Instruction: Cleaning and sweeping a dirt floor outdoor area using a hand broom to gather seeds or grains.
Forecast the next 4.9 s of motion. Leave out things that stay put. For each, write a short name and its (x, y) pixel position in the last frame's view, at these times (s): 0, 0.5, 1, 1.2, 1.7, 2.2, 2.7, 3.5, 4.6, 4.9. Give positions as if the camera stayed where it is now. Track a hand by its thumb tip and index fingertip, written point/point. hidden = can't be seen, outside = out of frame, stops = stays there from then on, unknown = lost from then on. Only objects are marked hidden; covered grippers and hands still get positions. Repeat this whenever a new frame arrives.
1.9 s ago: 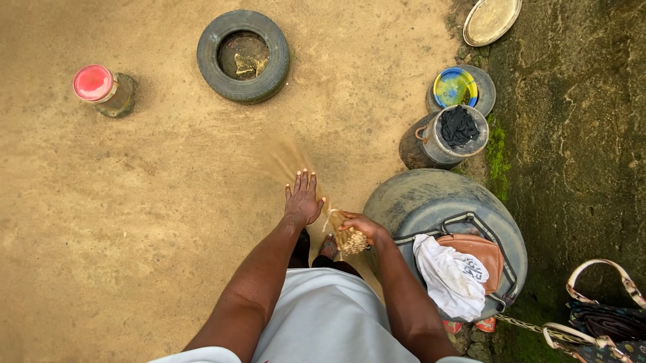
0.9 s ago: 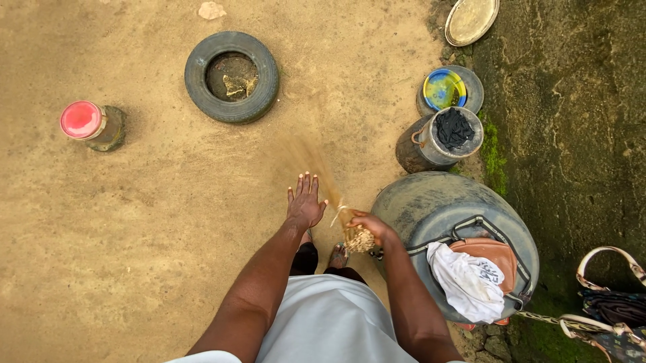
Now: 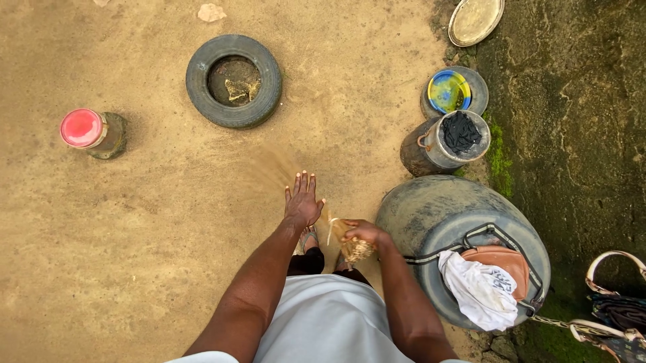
straw hand broom: (333, 221) (361, 213) (343, 212) (379, 197) (329, 222) (384, 194) (330, 218) (341, 211) (339, 199) (380, 188)
left hand: (324, 200)/(312, 173) (325, 199)/(312, 173) (325, 197)/(312, 171) (325, 197)/(312, 172) (331, 194)/(317, 169) (327, 193)/(314, 168) (331, 188)/(317, 163) (332, 186)/(317, 161) (334, 177)/(322, 151) (333, 176)/(322, 151)
right hand: (342, 240)/(341, 222) (358, 222)/(356, 224) (356, 224)/(350, 212) (378, 215)/(385, 201) (338, 230)/(335, 223) (383, 206)/(387, 197) (345, 229)/(339, 218) (349, 222)/(346, 213) (349, 214)/(348, 201) (378, 203)/(387, 192)

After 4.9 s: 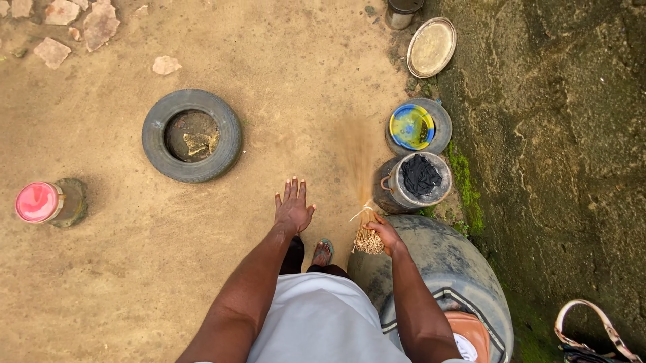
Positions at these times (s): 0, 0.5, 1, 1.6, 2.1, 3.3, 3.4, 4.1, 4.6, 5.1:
straw hand broom: (365, 209) (317, 223) (367, 210) (319, 213) (366, 211) (323, 212) (317, 208) (350, 198) (355, 185) (334, 204)
left hand: (315, 205)/(302, 180) (315, 203)/(303, 176) (315, 201)/(304, 175) (315, 196)/(304, 170) (314, 194)/(304, 168) (315, 189)/(304, 163) (316, 188)/(304, 163) (321, 183)/(306, 161) stops
right hand: (364, 225)/(374, 212) (324, 237)/(328, 222) (360, 229)/(371, 215) (327, 232)/(329, 216) (359, 222)/(366, 219) (324, 222)/(329, 211) (325, 222)/(323, 208) (349, 210)/(348, 204) (362, 207)/(365, 191) (338, 213)/(338, 205)

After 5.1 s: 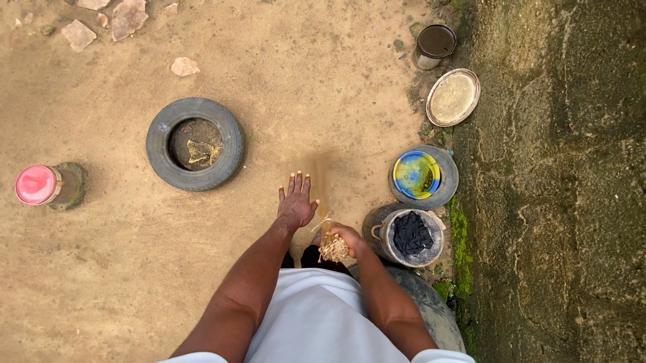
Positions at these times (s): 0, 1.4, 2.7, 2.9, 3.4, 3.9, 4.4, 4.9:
straw hand broom: (327, 223) (360, 202) (365, 210) (325, 211) (366, 191) (330, 207) (376, 190) (337, 201)
left hand: (318, 201)/(307, 175) (319, 193)/(310, 166) (318, 188)/(308, 162) (318, 187)/(308, 161) (318, 186)/(309, 160) (319, 187)/(309, 160) (322, 183)/(311, 158) (326, 180)/(314, 155)
right hand: (328, 233)/(331, 223) (357, 224)/(366, 208) (361, 220)/(361, 219) (326, 220)/(327, 210) (363, 210)/(377, 199) (329, 217)/(331, 206) (375, 208)/(385, 195) (340, 214)/(336, 203)

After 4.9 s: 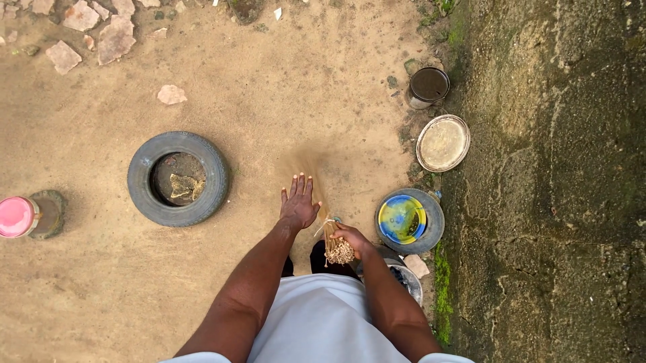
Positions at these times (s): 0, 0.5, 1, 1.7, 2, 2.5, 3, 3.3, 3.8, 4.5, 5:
straw hand broom: (330, 222) (383, 207) (331, 220) (370, 214) (327, 211) (385, 203) (327, 212) (369, 197) (332, 205) (376, 191) (336, 187)
left hand: (321, 203)/(309, 177) (323, 200)/(311, 176) (323, 199)/(310, 173) (326, 195)/(315, 169) (325, 193)/(313, 167) (323, 192)/(313, 166) (323, 191)/(312, 164) (321, 190)/(311, 164) (322, 185)/(311, 160) (327, 163)/(316, 135) (334, 157)/(322, 128)
right hand: (332, 236)/(330, 224) (379, 224)/(388, 212) (339, 235)/(339, 219) (365, 223)/(367, 219) (335, 226)/(333, 212) (383, 216)/(386, 205) (334, 226)/(334, 211) (371, 218)/(377, 202) (334, 214)/(328, 207) (371, 199)/(367, 198) (347, 204)/(345, 190)

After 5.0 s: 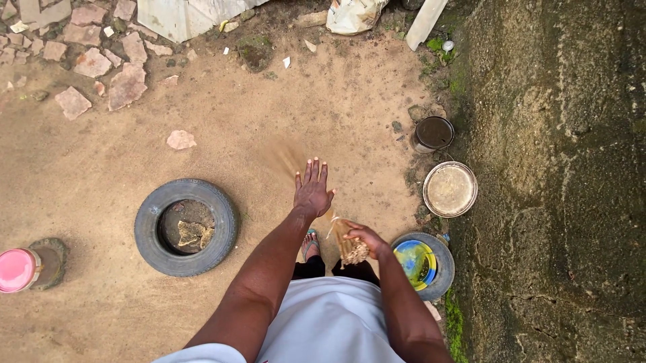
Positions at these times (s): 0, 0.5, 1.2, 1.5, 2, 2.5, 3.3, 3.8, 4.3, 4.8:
straw hand broom: (335, 219) (366, 218) (381, 196) (363, 212) (377, 184) (346, 212) (356, 211) (380, 186) (338, 211) (388, 185)
left hand: (335, 191)/(324, 162) (337, 184)/(323, 155) (343, 155)/(325, 127) (347, 153)/(329, 124) (351, 153)/(332, 126) (355, 155)/(337, 127) (354, 155)/(338, 127) stops
right hand: (347, 237)/(343, 221) (366, 226)/(359, 227) (383, 210)/(380, 200) (364, 215)/(360, 217) (382, 201)/(381, 186) (356, 220)/(351, 212) (361, 216)/(355, 217) (385, 205)/(384, 190) (348, 221)/(344, 213) (388, 200)/(388, 192)

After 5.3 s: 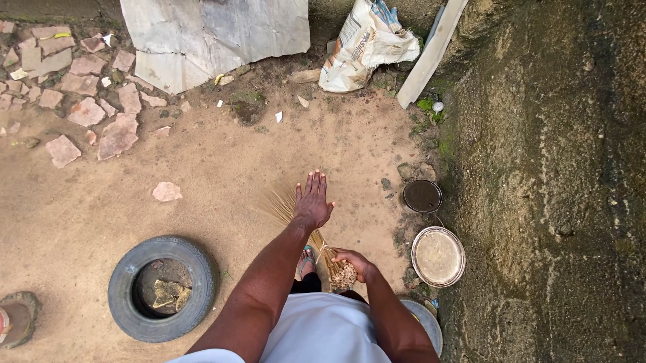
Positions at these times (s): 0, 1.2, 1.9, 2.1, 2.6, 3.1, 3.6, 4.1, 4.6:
straw hand broom: (323, 248) (362, 219) (326, 242) (350, 226) (360, 228) (359, 219) (360, 224) (366, 212) (350, 226)
right hand: (336, 258)/(326, 251) (364, 239)/(367, 222) (336, 255)/(334, 241) (358, 246)/(356, 229) (361, 238)/(357, 238) (369, 237)/(363, 221) (363, 233)/(357, 231) (375, 229)/(373, 213) (358, 232)/(353, 234)

